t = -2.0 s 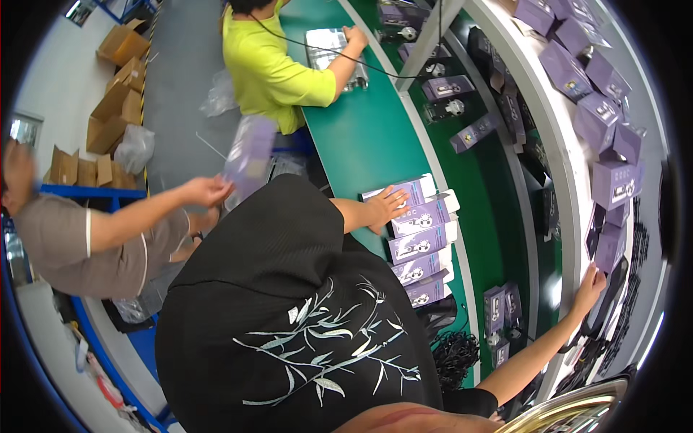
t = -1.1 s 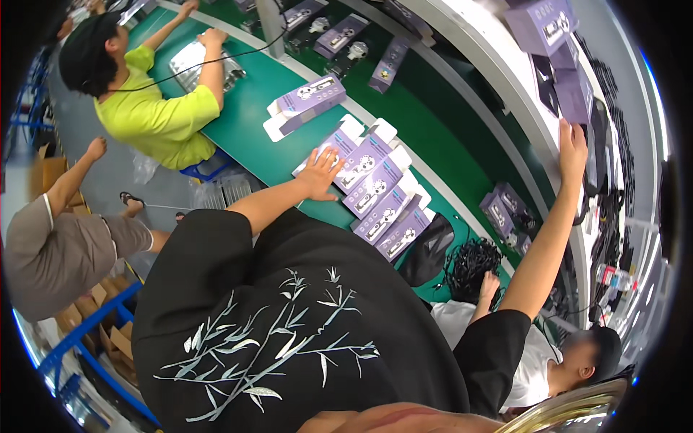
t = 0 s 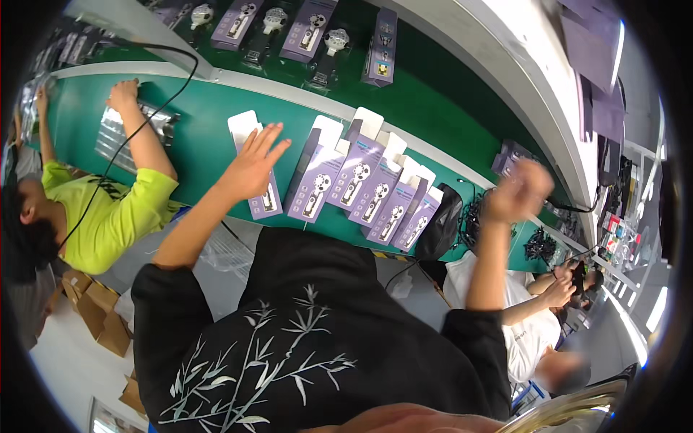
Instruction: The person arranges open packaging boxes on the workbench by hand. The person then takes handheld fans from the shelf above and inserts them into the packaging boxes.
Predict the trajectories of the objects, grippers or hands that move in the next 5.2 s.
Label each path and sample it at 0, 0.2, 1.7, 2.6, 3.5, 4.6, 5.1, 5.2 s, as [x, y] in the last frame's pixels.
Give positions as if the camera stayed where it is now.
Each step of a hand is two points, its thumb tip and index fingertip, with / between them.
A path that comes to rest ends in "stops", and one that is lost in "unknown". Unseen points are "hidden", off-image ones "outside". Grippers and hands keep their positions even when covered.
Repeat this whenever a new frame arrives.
purple fan box: [257, 171] [266, 183] stops
purple fan box: [380, 48] [393, 50] [472, 129] [472, 111] stops
handheld fan in clear tray: [329, 56] [329, 56] hidden [379, 86] hidden hidden hidden hidden
purple fan box: [309, 28] [309, 28] [347, 64] [355, 109] hidden hidden hidden hidden
purple fan box: [237, 22] [237, 22] [237, 22] [237, 22] hidden [292, 145] [451, 127] [449, 122]
handheld fan in clear tray: [265, 35] [265, 35] [265, 35] [265, 35] hidden [331, 96] hidden hidden
purple fan box: hidden hidden hidden hidden hidden [303, 31] [322, 31] [315, 32]
left hand: [265, 170]/[287, 143] [293, 152]/[283, 123] [364, 70]/[369, 48] [310, 141]/[321, 99] [408, 114]/[406, 89] [278, 180]/[265, 131] [314, 54]/[303, 26] [311, 54]/[297, 25]
right hand: [507, 155]/[515, 149] [374, 81]/[414, 71] [482, 124]/[484, 111] [383, 79]/[377, 62] [464, 124]/[466, 110] [346, 101]/[341, 87] [474, 141]/[472, 132] [467, 131]/[463, 124]

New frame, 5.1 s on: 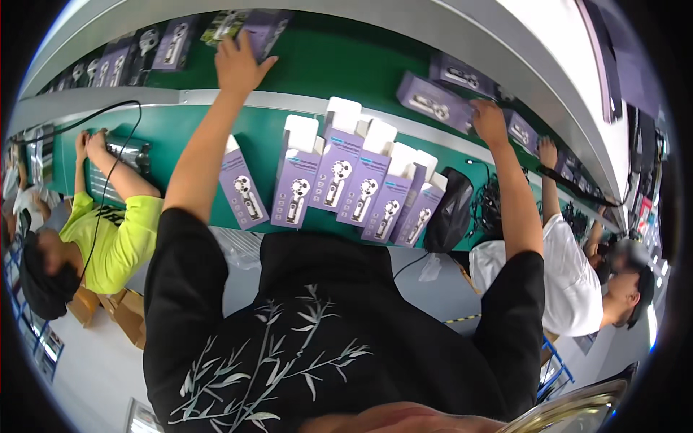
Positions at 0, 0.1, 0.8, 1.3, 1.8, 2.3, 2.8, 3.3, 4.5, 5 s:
purple fan box: [243, 186] [243, 186] [243, 186] [265, 178] [273, 183] stops
purple fan box: [435, 103] [430, 98] [361, 104] [361, 104] [361, 104] [361, 104] hidden hidden hidden hidden
purple fan box: [265, 30] [260, 34] [207, 133] [232, 184] [241, 177] [238, 178] [236, 182] [231, 177] [202, 162] [254, 161]
purple fan box: [225, 27] [225, 27] [263, 30] [342, 189] [349, 204] stops
purple fan box: [173, 43] [173, 43] [173, 43] [201, 44] [233, 46] [294, 192] [308, 202] stops
purple fan box: hidden hidden hidden hidden hidden hidden hidden [174, 71] [193, 67] [203, 59]
left hand: [269, 55]/[246, 31] [267, 55]/[243, 32] [191, 168]/[183, 156] [226, 220]/[219, 208] [257, 210]/[233, 191] [253, 209]/[232, 190] [251, 219]/[234, 204] [226, 193]/[218, 172] [237, 199]/[203, 182] [275, 194]/[256, 167]
right hand: [476, 112]/[472, 101] [465, 102]/[460, 94] [272, 20]/[251, 8] [357, 208]/[323, 188] [240, 32]/[218, 20] [307, 192]/[270, 184] [224, 35]/[219, 34] [281, 118]/[269, 115] [221, 46]/[208, 44] [215, 64]/[190, 59]

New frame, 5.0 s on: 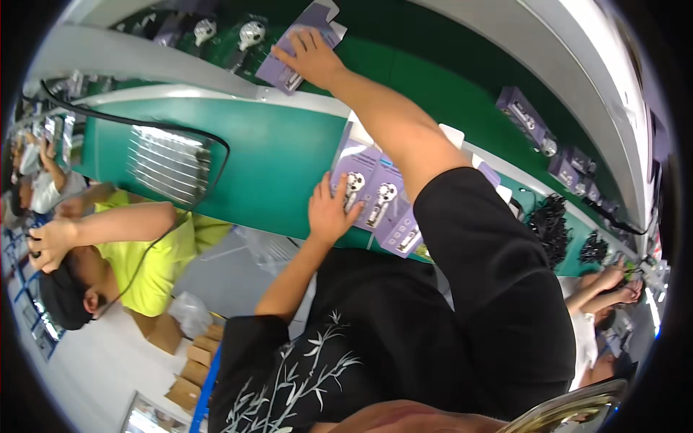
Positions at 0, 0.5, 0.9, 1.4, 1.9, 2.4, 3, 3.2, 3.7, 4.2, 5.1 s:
purple fan box: [353, 168] [364, 169] [374, 180] [343, 185] [344, 184] [336, 186] stops
purple fan box: [301, 49] [483, 121] [492, 252] [477, 231] [474, 232] stops
handheld fan in clear tray: [247, 43] [247, 43] [247, 43] [247, 43] [247, 43] [247, 43] [247, 43] [247, 43] [247, 43] [247, 43] [388, 74]
left hand: [360, 204]/[343, 174] [354, 199]/[339, 171] [354, 193]/[341, 165] [322, 193]/[297, 165] [345, 202]/[304, 163] [341, 199]/[298, 163] [340, 201]/[298, 165] [347, 202]/[304, 166] [346, 204]/[302, 168] [346, 205]/[302, 169] [371, 237]/[333, 205]
right hand: [302, 57]/[274, 46] [474, 146]/[478, 110] [493, 247]/[488, 227] [459, 227]/[485, 212] [453, 228]/[482, 211] [450, 223]/[465, 207] stops

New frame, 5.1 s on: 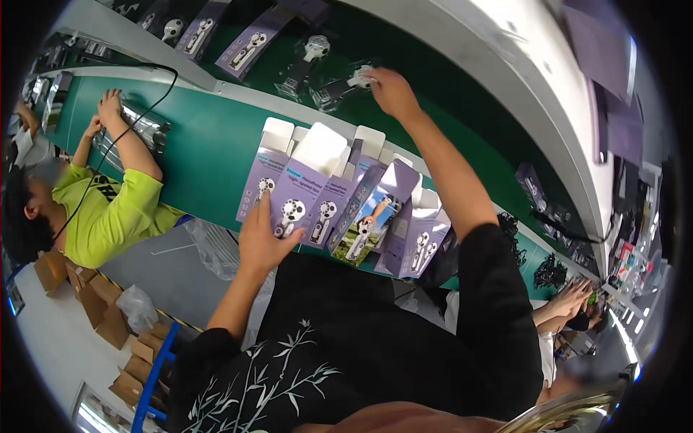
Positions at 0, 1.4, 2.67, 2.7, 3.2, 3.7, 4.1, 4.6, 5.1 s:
purple fan box: [301, 193] [279, 84] hidden hidden hidden hidden hidden hidden hidden
purple fan box: [263, 179] [263, 179] [263, 184] [264, 180] [268, 152] stops
purple fan box: [251, 45] [251, 45] [259, 47] [261, 47] [243, 207] [253, 205] stops
handheld fan in clear tray: [344, 87] [360, 75] hidden hidden hidden hidden hidden hidden hidden
handheld fan in clear tray: [303, 65] [303, 65] [303, 65] [303, 65] [303, 65] [252, 53] [411, 106] [425, 84] [478, 138]
purple fan box: hidden hidden hidden hidden hidden hidden [156, 36] [372, 68] [523, 299]
left hand: [298, 229]/[264, 193] [256, 117]/[244, 79] [278, 217]/[248, 173] [273, 213]/[241, 174] [222, 162]/[231, 150] [249, 165]/[241, 149] [246, 26]/[217, 9] [343, 93]/[344, 55] [259, 185]/[230, 153]
right hand: [369, 85]/[365, 74] [370, 82]/[357, 74] [309, 34]/[290, 22] [293, 30]/[269, 21] [264, 155]/[240, 132] [276, 50]/[272, 39] [422, 121]/[425, 99] [444, 102]/[446, 82] [472, 153]/[471, 140]

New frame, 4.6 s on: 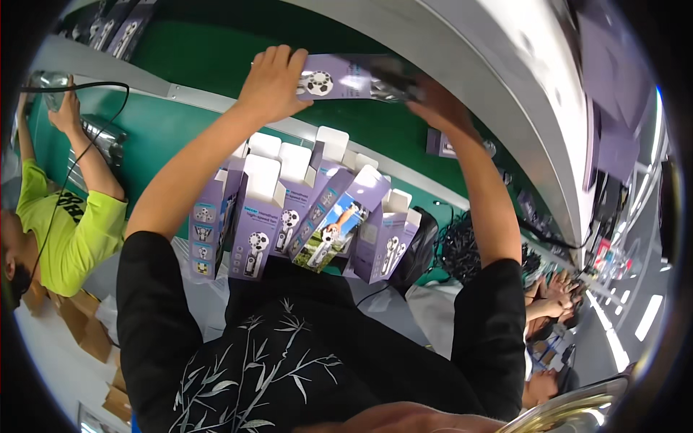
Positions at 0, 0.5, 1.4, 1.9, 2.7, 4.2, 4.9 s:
purple fan box: [226, 160] [226, 160] [221, 195] [222, 192] hidden hidden hidden
purple fan box: [336, 222] [336, 222] [336, 222] [334, 213] [365, 253] [349, 277] [349, 277]
purple fan box: [370, 244] [370, 244] [382, 251] [386, 270] stops
purple fan box: [206, 227] [206, 227] [247, 208] [257, 230] [233, 216] [215, 187] [215, 185]
handheld fan in clear tray: [392, 81] [447, 136] stops
purple fan box: [328, 78] [516, 256] stops
left hand: [303, 95]/[304, 54] [217, 198]/[186, 166] [216, 193]/[196, 174] [252, 233]/[240, 205] [249, 226]/[228, 199] [193, 165]/[201, 166] [190, 165]/[197, 162]
right hand: [412, 101]/[415, 80] [441, 153]/[440, 140] [355, 246]/[392, 226] [318, 215]/[351, 195] [317, 276]/[320, 255] [312, 162]/[323, 158] [381, 163]/[387, 151]

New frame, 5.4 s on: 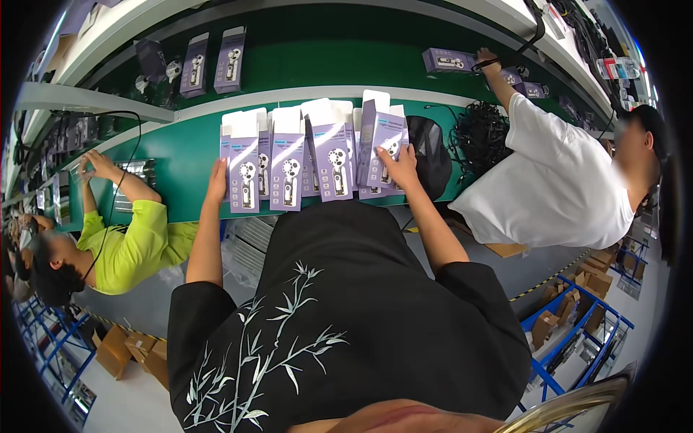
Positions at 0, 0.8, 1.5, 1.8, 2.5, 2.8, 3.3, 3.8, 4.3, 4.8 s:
purple fan box: [330, 155] [330, 155] [315, 162] [285, 159] [293, 151] stops
purple fan box: [287, 165] [287, 165] [285, 171] [255, 169] [262, 156] stops
purple fan box: [379, 146] [352, 154] [345, 155] [318, 147] [328, 148] stops
purple fan box: [244, 165] [244, 170] [254, 171] [223, 168] [231, 162] [233, 161] [226, 162] [247, 157] stops
purple fan box: [230, 61] [230, 61] [230, 61] [230, 61] [230, 61] [230, 61] [230, 61] [230, 61] [332, 43] [363, 107]
purple fan box: [195, 66] [195, 66] [195, 66] [195, 66] [195, 66] [195, 66] [195, 66] [195, 66] [195, 66] outside
purple fan box: [404, 161] [404, 161] [404, 161] [404, 161] [405, 150] [412, 154] [354, 163] [385, 172] [385, 172] hidden
left hand: [221, 158]/[222, 159] [235, 175]/[230, 168] [250, 178]/[242, 170] [220, 176]/[216, 170] [224, 178]/[209, 171] [213, 168]/[209, 169] [229, 173]/[221, 167] [238, 168]/[229, 156] [307, 86]/[291, 70] [335, 68]/[301, 52]
right hand: [377, 151]/[397, 143] [352, 166]/[359, 156] [349, 175]/[354, 157] [328, 172]/[334, 152] [392, 156]/[412, 144] [401, 160]/[431, 147] [275, 100]/[278, 88] [368, 203]/[368, 197] [342, 68]/[378, 56] [378, 195]/[418, 164]

